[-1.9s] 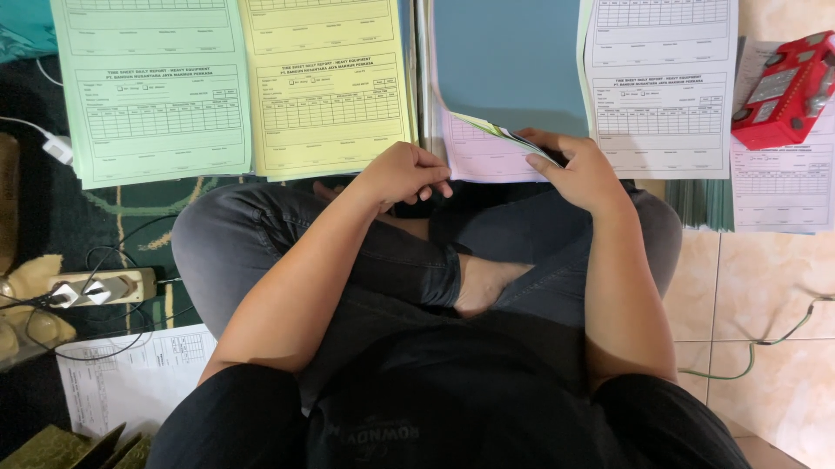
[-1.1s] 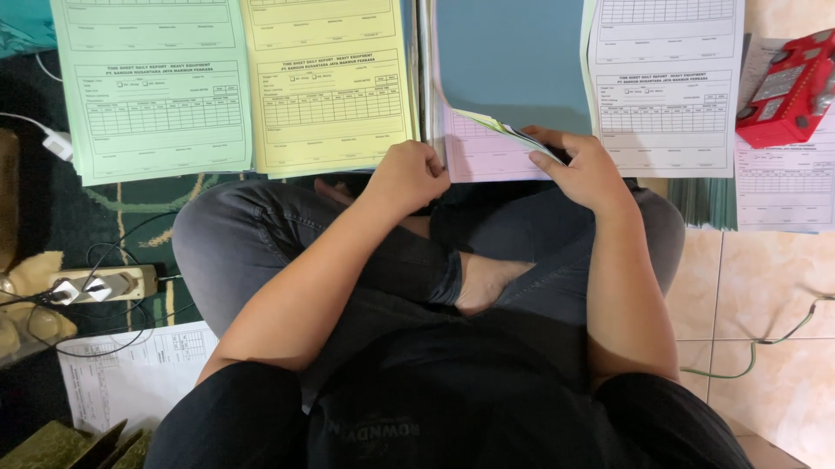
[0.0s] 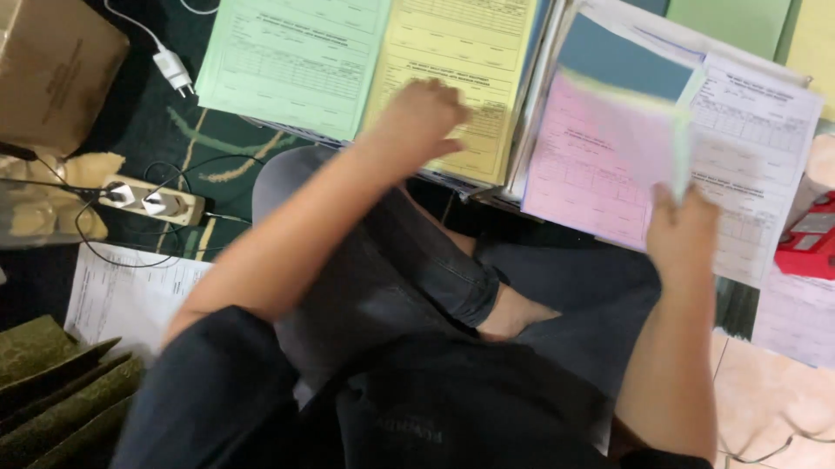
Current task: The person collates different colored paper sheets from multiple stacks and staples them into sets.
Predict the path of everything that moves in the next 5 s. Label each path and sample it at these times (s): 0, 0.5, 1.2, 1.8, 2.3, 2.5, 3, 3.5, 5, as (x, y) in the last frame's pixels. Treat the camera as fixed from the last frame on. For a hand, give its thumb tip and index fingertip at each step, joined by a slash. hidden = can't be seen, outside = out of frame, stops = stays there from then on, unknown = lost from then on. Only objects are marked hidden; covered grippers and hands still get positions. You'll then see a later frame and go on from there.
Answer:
bundle of colored sheets with blue cover: (626, 98) (455, 47) outside outside (810, 173) (756, 182) (757, 171) (649, 125) (645, 140)
left hand: (453, 149)/(459, 124) (390, 147)/(383, 149) (259, 127)/(251, 92) (317, 80)/(324, 77) (680, 259)/(680, 250) (660, 262)/(656, 251) (697, 228)/(689, 221) (560, 219)/(547, 217) (580, 195)/(558, 174)
right hand: (658, 193)/(671, 187) (467, 138)/(456, 120) (366, 5)/outside (405, 48)/(416, 57) outside (764, 251)/(747, 230) (777, 242)/(777, 248) (636, 215)/(617, 196) (608, 239)/(621, 219)

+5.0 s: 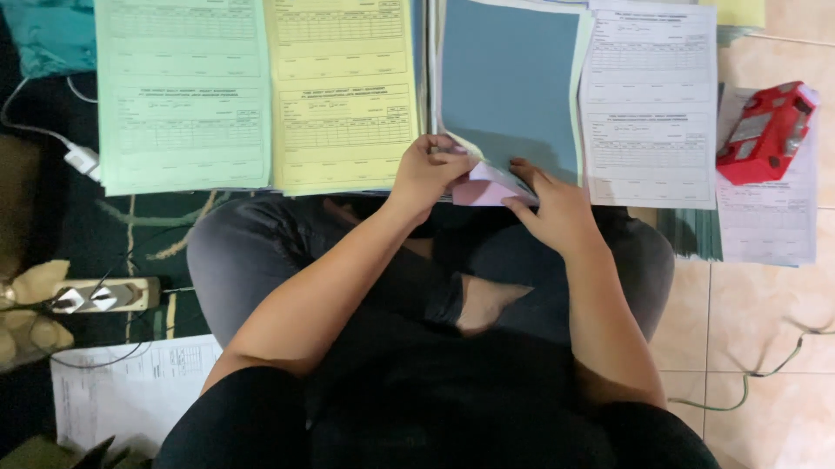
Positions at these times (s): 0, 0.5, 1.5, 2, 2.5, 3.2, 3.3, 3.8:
bundle of colored sheets with blue cover: (511, 91) (513, 38) (329, 61) (330, 9) (203, 83) (372, 62) (674, 61) (593, 79)
left hand: (472, 159)/(452, 145) (341, 172)/(328, 135) (327, 177)/(321, 171) (201, 160)/(186, 133) (159, 178)/(162, 177) (389, 177)/(392, 164) (482, 186)/(484, 184) (516, 202)/(500, 189)
right hand: (509, 194)/(517, 171) (550, 99)/(555, 84) (353, 152)/(358, 138) (373, 36)/(369, 19) (226, 159)/(223, 148) (525, 48)/(538, 39) (708, 37)/(733, 29) (624, 143)/(617, 137)

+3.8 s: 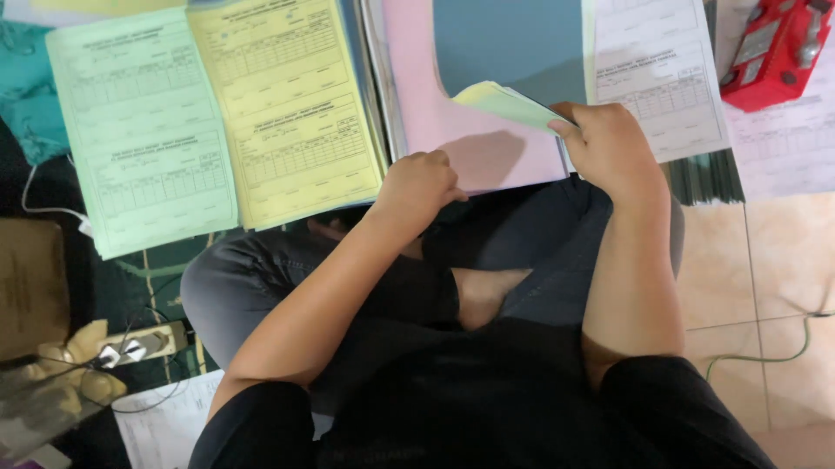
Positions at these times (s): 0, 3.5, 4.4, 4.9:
bundle of colored sheets with blue cover: (515, 55) (684, 50) (661, 62) (562, 28)
left hand: (460, 198)/(442, 187) (620, 181)/(602, 156) (633, 150)/(625, 150) (465, 201)/(447, 186)
right hand: (560, 121)/(556, 113) (763, 58)/(743, 33) (673, 158)/(663, 127) (628, 93)/(599, 58)

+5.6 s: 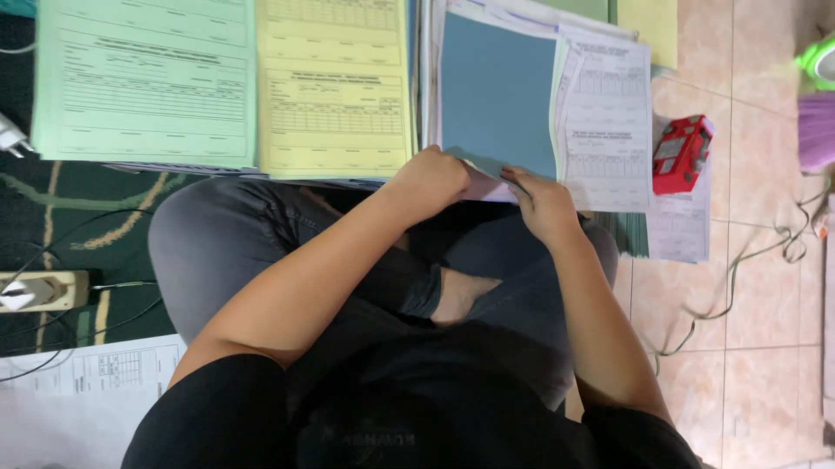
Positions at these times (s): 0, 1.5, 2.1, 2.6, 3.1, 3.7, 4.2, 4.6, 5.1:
bundle of colored sheets with blue cover: (502, 94) (323, 68) (176, 52) (325, 88) (637, 152) (624, 149) (565, 109) (517, 109) (521, 110)
left hand: (459, 189)/(449, 190) (308, 150)/(302, 161) (144, 178)/(141, 162) (308, 121)/(299, 83) (587, 234)/(580, 223) (603, 198)/(601, 205) (487, 220)/(480, 200) (478, 212)/(477, 201) (511, 201)/(477, 185)
right hand: (512, 189)/(504, 176) (358, 169)/(370, 143) (215, 124)/(207, 122) (375, 91)/(386, 90) (654, 172)/(635, 153) (614, 221)/(610, 193) (587, 160)/(574, 138) (535, 197)/(531, 186) (553, 188)/(555, 204)

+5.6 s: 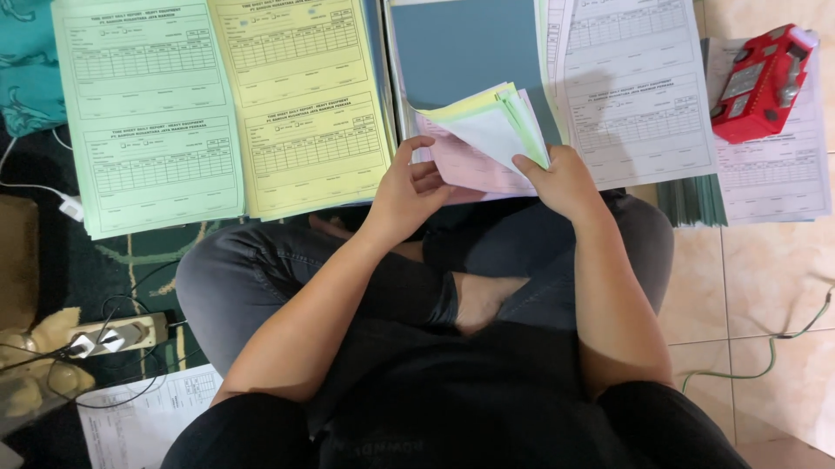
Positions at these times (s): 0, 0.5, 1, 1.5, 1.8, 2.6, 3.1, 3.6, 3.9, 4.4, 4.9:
left hand: (453, 189)/(435, 141) (456, 176)/(429, 137) (464, 182)/(430, 141) (441, 159)/(440, 157) (441, 164)/(438, 158) (444, 171)/(429, 154) (443, 168)/(432, 152) (424, 172)/(426, 150) (423, 173)/(432, 153) (444, 177)/(452, 175) (449, 161)/(453, 158)
right hand: (521, 151)/(534, 172) (521, 152)/(538, 177) (520, 152)/(539, 177) (520, 154)/(537, 176) (522, 154)/(539, 177) (513, 167)/(525, 164) (517, 166)/(525, 162) (522, 166)/(530, 161) stops

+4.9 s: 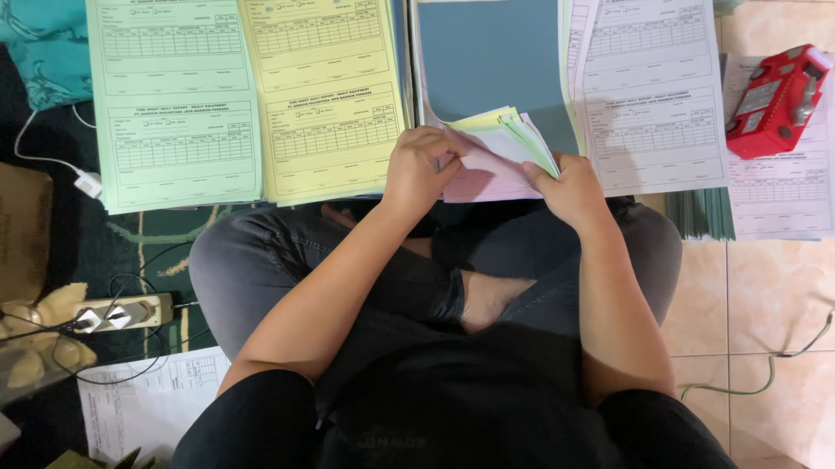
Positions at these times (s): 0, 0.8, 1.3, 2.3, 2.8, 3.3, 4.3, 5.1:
bundle of colored sheets with blue cover: (493, 85) (496, 80) (489, 73) (306, 74) (300, 76) (306, 75) (285, 68) (178, 103)
left hand: (458, 157)/(463, 154) (467, 143)/(464, 145) (366, 146)/(371, 125) (316, 195)/(310, 184) (325, 193)/(313, 177) (330, 190)/(311, 174) (286, 150)/(280, 163) (166, 199)/(158, 182)
right hand: (532, 167)/(543, 181) (530, 167)/(542, 186) (530, 159)/(548, 146) (354, 157)/(346, 145) (343, 163)/(337, 146) (347, 160)/(338, 146) (350, 168)/(352, 143) (219, 156)/(212, 155)

